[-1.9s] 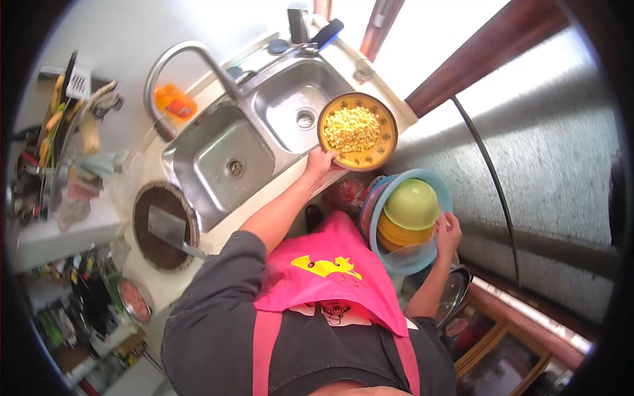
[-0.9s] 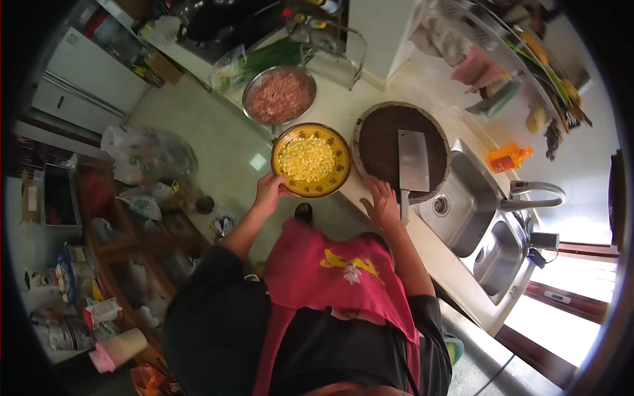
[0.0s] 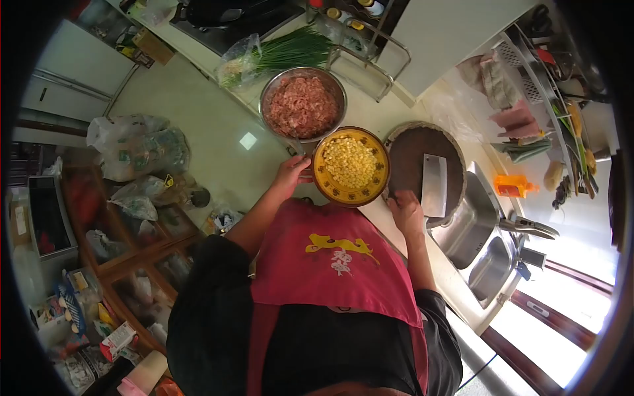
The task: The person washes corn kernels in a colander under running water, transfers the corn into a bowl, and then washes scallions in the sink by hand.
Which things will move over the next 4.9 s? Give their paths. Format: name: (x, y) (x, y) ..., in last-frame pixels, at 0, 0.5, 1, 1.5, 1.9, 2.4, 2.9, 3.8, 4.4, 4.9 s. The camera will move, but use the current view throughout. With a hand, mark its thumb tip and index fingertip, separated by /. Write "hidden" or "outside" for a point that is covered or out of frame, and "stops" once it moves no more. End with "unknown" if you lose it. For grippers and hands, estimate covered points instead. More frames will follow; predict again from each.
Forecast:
large bunch of scallions: (277, 54) (277, 54) (277, 54) (274, 48) (272, 49) (268, 28) outside (313, 22) (309, 36) (301, 44)
small bunch of scallions: hidden hidden hidden hidden hidden hidden (264, 49) (268, 45) (245, 34) (257, 48)
clear plastic bag: (239, 61) (239, 61) (237, 59) (232, 67) (231, 63) (214, 49) (218, 54) (205, 49) stops
left hand: (307, 160)/(309, 157) (267, 124)/(266, 122) (238, 75)/(242, 65) (217, 70)/(210, 73) (213, 70)/(208, 71) (241, 45)/(240, 37) (240, 61)/(241, 53) (251, 72)/(252, 60) (218, 47)/(223, 47) (222, 62)/(225, 55)
right hand: (392, 201)/(398, 193) (300, 134)/(298, 120) (279, 117)/(284, 107) (253, 61)/(250, 57) (254, 48)/(245, 42) (246, 20)/(245, 17) outside outside outside (320, 7)/outside

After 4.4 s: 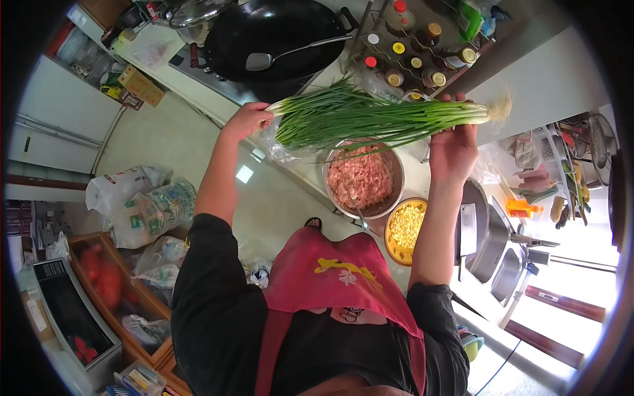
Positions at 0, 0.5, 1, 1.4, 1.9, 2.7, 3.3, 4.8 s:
large bunch of scallions: (391, 121) (379, 125) (369, 108) (324, 99) (321, 106) stops
small bunch of scallions: (305, 101) (298, 106) (296, 105) (245, 127) (221, 189) (507, 282) (497, 260) (485, 257)
left hand: (273, 116)/(276, 115) (259, 123)/(261, 114) (255, 122)/(258, 111) (212, 154)/(212, 141) (181, 224)/(180, 208) (528, 266)/(519, 258) (509, 251)/(507, 248) (490, 240)/(488, 241)
right hand: (469, 120)/(469, 100) (440, 119)/(437, 103) (424, 99)/(426, 86) (313, 95)/(299, 88) (298, 124)/(295, 112) (502, 288)/(502, 287) (516, 260)/(520, 258) (495, 242)/(493, 237)

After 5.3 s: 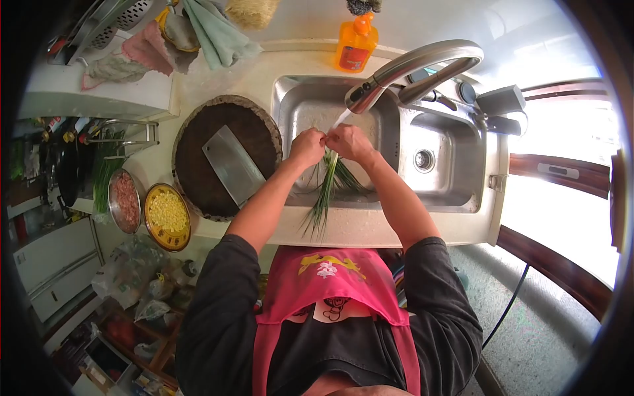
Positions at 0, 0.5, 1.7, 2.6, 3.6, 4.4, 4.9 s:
small bunch of scallions: (328, 173) (327, 173) (322, 169) (315, 167) (321, 169) (327, 165) (320, 180)
left hand: (323, 141)/(324, 140) (335, 149)/(335, 145) (323, 146)/(319, 145) (323, 136)/(318, 142) (332, 148)/(328, 149) (322, 137)/(328, 137) (326, 155)/(331, 159)
right hand: (327, 141)/(332, 138) (344, 127)/(339, 126) (336, 145)/(334, 138) (346, 143)/(343, 143) (337, 148)/(341, 144) (349, 140)/(351, 141) (218, 64)/(220, 58)

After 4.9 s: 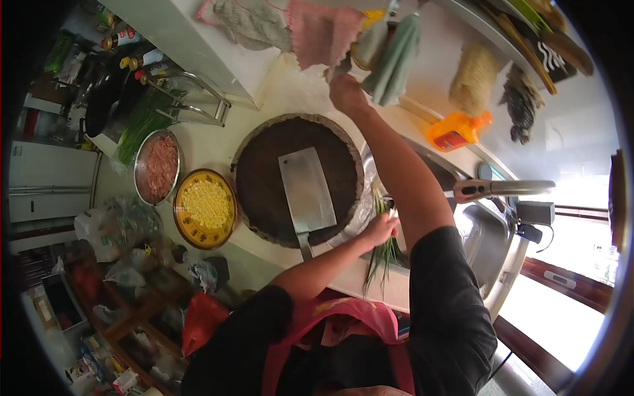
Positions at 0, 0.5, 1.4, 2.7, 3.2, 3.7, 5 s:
small bunch of scallions: (381, 238) (377, 233) (408, 236) (403, 205) (406, 221) (405, 222) (384, 207)
left hand: (397, 218)/(397, 223) (392, 213)/(393, 224) (416, 193)/(416, 195) (410, 165)/(411, 166) (412, 194)/(417, 191) (408, 196)/(408, 190) (397, 185)/(393, 188)
right hand: (333, 83)/(337, 79) (324, 92)/(329, 87) (413, 218)/(409, 223) (405, 212)/(397, 211) (412, 202)/(410, 197) (404, 209)/(400, 208) (382, 206)/(390, 201)

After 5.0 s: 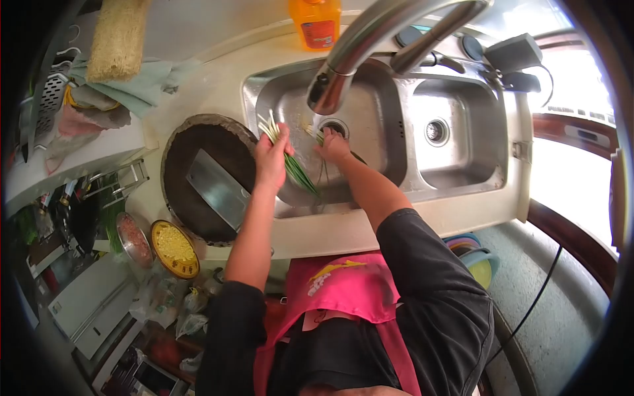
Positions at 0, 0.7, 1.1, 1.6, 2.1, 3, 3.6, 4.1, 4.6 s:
small bunch of scallions: (287, 158) (311, 158) (320, 159) (311, 162) (307, 155) (302, 164) (302, 169) (294, 165) (310, 158)
left hand: (283, 127)/(285, 131) (324, 147)/(318, 142) (324, 151)/(320, 149) (318, 147)/(319, 145) (324, 153)/(321, 153) (317, 153)/(313, 154) (312, 153)/(313, 140) (310, 160)/(308, 140) (322, 155)/(319, 147)
right hand: (320, 142)/(327, 131) (327, 144)/(329, 133) (332, 144)/(334, 133) (337, 140)/(332, 134) (327, 151)/(330, 142) (330, 157)/(334, 150) (331, 148)/(331, 144) (345, 132)/(345, 126) (332, 151)/(332, 141)

